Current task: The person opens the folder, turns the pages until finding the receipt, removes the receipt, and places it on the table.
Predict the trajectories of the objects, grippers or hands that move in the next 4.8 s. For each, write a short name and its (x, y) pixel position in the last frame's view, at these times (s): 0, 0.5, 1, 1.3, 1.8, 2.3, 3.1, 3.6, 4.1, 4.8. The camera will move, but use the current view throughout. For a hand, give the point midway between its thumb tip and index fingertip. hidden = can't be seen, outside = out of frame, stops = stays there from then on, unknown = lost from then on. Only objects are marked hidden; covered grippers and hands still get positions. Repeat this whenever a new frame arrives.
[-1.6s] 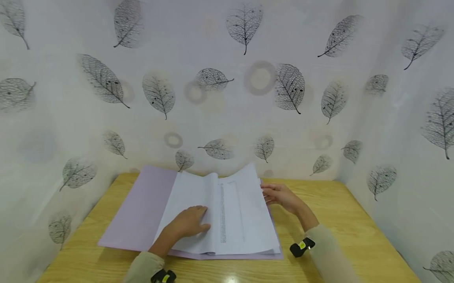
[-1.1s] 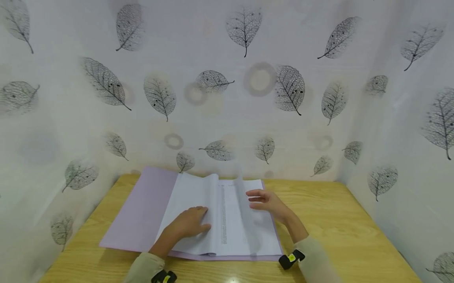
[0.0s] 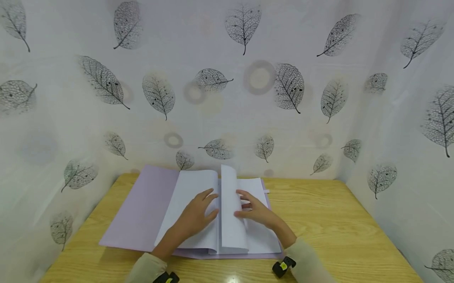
white printed page: (230, 209) (228, 208) (214, 204) (207, 206) (198, 208) (193, 208) (190, 209) stops
left hand: (218, 204) (227, 212) (220, 209) (222, 210) (217, 211) (212, 211) (210, 214) stops
right hand: (235, 202) (234, 200) (231, 202) (229, 205) (229, 207) (235, 202) (246, 188) (250, 181) (257, 178) (258, 181)

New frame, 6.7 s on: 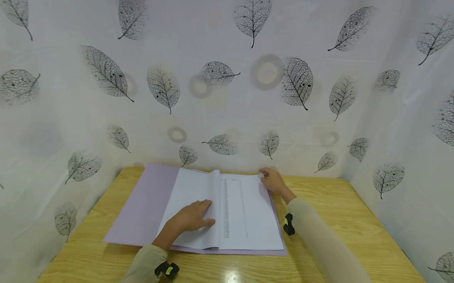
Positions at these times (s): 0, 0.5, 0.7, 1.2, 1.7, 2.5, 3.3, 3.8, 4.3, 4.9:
right hand: (261, 175) (262, 171) (262, 174) (262, 183) (264, 189) (264, 177) (259, 176) (261, 175) (262, 173) (261, 182)

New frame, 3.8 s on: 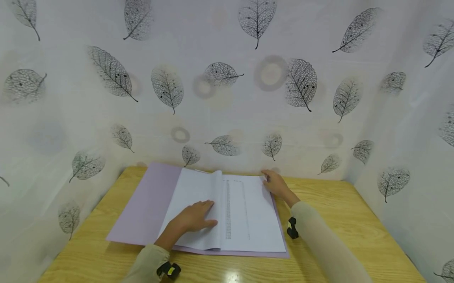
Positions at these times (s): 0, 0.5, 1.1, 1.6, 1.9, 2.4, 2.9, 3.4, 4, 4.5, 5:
white printed page: (249, 212) (249, 212) (248, 211) (249, 210) (249, 208) (244, 205) (241, 205) (233, 205) (220, 206) (209, 205) (201, 204)
right hand: (263, 176) (264, 174) (264, 183) (267, 193) (263, 192) (251, 191) (245, 193) (239, 197) stops

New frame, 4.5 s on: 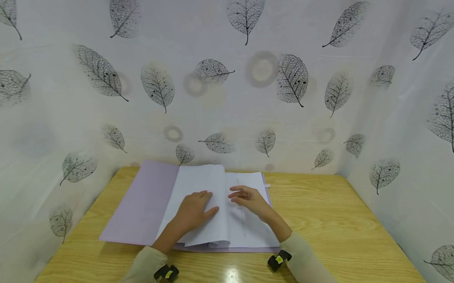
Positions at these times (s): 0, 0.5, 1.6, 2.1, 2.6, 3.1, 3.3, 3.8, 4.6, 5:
white printed page: (204, 204) (195, 202) (191, 204) stops
right hand: (231, 195) (233, 193) (248, 179) (252, 177) (258, 175) stops

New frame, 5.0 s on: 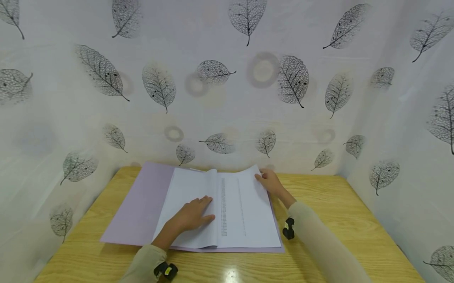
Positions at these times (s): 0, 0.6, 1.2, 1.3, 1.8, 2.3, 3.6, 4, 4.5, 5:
white printed page: (244, 208) (244, 207) (243, 206) (241, 205) (237, 204) (234, 202) (213, 203) (203, 202) (197, 202) (195, 202)
right hand: (257, 173) (261, 183) (251, 193) (249, 193) (242, 189) (237, 190) (230, 195) (228, 199) (231, 198) (240, 186)

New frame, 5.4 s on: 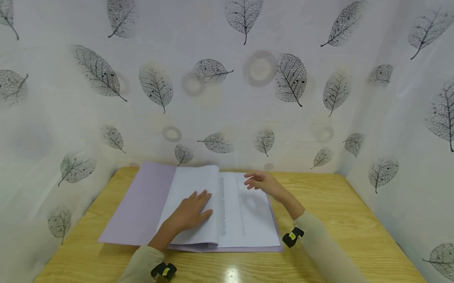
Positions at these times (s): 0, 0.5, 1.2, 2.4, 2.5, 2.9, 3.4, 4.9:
right hand: (247, 180) (254, 176) (256, 173) (257, 172) (257, 171) (258, 169) (258, 175) (256, 173)

